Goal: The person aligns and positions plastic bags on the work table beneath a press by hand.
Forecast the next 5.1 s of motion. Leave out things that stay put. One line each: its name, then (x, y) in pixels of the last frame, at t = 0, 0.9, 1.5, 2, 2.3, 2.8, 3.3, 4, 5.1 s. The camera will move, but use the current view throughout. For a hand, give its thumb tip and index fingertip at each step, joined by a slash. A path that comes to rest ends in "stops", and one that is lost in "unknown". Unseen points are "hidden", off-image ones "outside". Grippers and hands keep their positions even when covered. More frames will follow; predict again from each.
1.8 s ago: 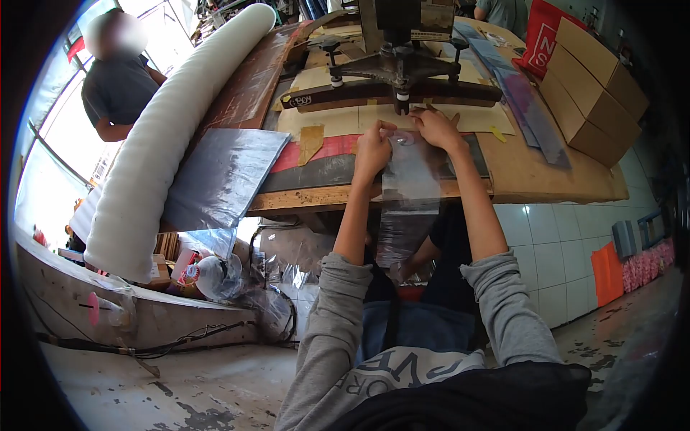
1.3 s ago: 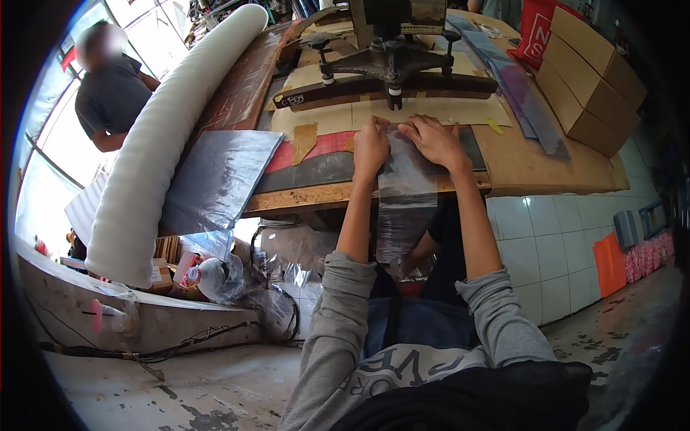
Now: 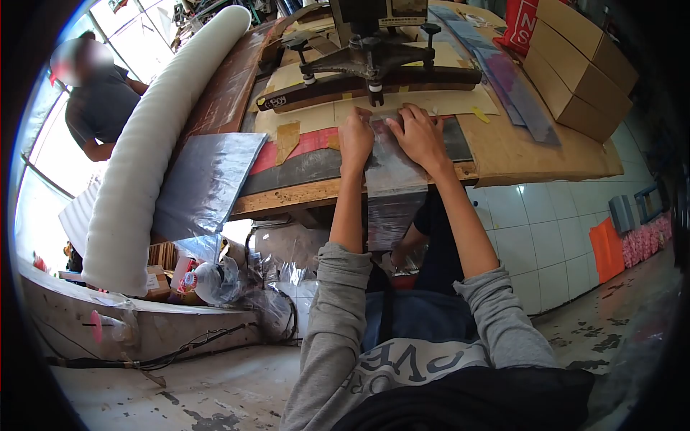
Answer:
left hand: (365, 118)/(366, 113) (365, 126)/(360, 112) (366, 123)/(360, 109) (367, 122)/(361, 109) (367, 122)/(361, 110) (365, 121)/(368, 109) (369, 129)/(377, 122) (376, 172)/(380, 160) (374, 178)/(380, 170)
right hand: (390, 122)/(402, 112) (388, 124)/(398, 109) (388, 124)/(398, 111) (387, 123)/(398, 110) (387, 123)/(398, 110) (388, 123)/(399, 109) (391, 122)/(398, 111) (387, 172)/(391, 157) (394, 174)/(391, 157)

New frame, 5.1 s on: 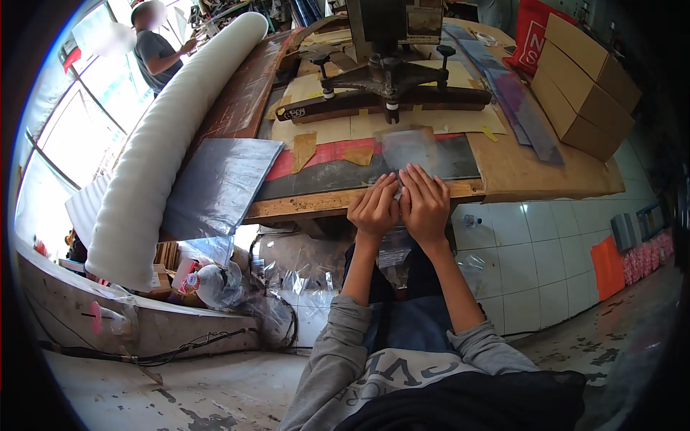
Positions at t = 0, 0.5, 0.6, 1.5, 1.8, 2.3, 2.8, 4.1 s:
clear plastic bag: (403, 190) (403, 189) (403, 190) (408, 199) (413, 192) (410, 206) (402, 217) (448, 261)
left hand: (388, 191)/(394, 184) (388, 191)/(394, 184) (388, 191)/(394, 183) (399, 202)/(400, 200) (394, 194)/(400, 181) (386, 237)/(395, 225) (405, 270)/(406, 253) (420, 303)/(465, 285)
right hand: (407, 188)/(404, 172) (406, 188)/(405, 172) (404, 188)/(405, 173) (427, 184)/(423, 167) (445, 128)/(443, 126) (438, 137)/(443, 131) (409, 157)/(409, 135) (446, 222)/(441, 205)

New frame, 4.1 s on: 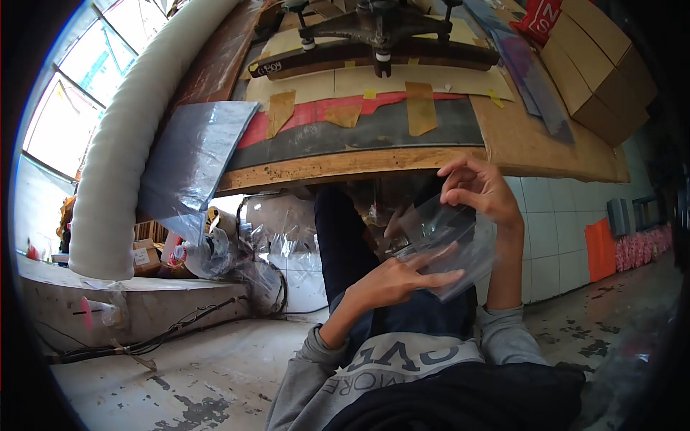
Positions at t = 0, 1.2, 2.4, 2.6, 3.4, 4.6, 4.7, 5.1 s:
clear plastic bag: (444, 244) (413, 197) (396, 192) (399, 188) (390, 173) stops
left hand: (411, 285)/(462, 274) (391, 200)/(362, 162) (385, 211)/(347, 153) (387, 198)/(353, 144) (375, 150)/(351, 116) (377, 164)/(356, 135) (375, 162)/(355, 134) (376, 157)/(355, 128)
right hand: (445, 199)/(439, 177) (442, 76)/(434, 76) (428, 165)/(422, 150) (428, 156)/(423, 138) (416, 120)/(413, 105) (419, 134)/(416, 120) (419, 133)/(416, 119) (420, 128)/(418, 115)

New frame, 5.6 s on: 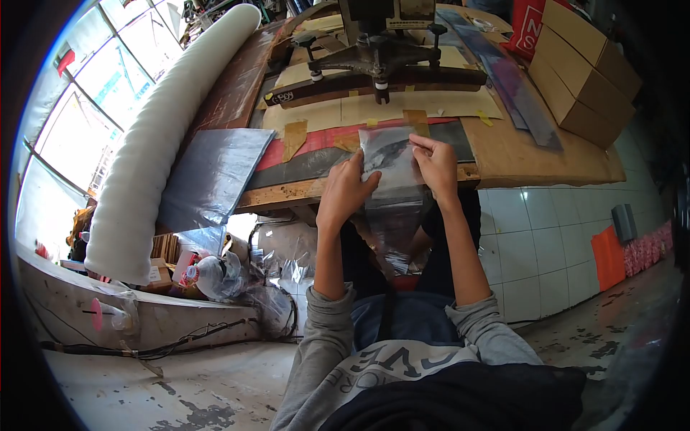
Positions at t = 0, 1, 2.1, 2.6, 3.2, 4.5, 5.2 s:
left hand: (377, 175)/(361, 155) (375, 172)/(362, 156) (377, 173)/(366, 156) (376, 177)/(363, 148) (383, 172)/(376, 150) stops

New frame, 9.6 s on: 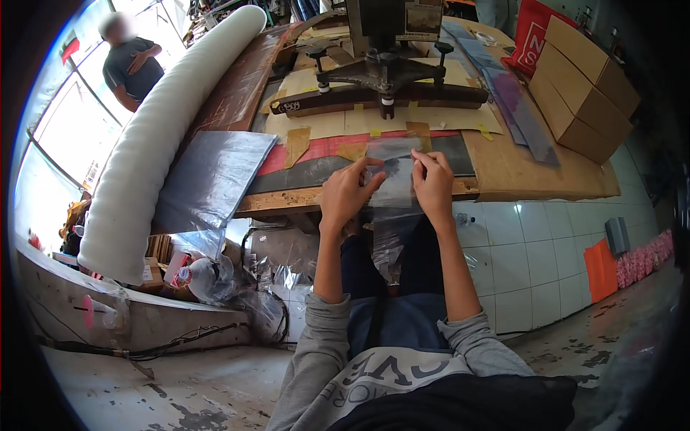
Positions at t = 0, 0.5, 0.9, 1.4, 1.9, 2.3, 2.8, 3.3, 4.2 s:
left hand: (383, 176)/(377, 163) (380, 165)/(371, 164) (377, 162)/(369, 164) (378, 165)/(369, 164) (378, 164)/(369, 164) (377, 164)/(369, 164) (378, 164)/(369, 164) (382, 169)/(372, 160) (385, 174)/(377, 157)

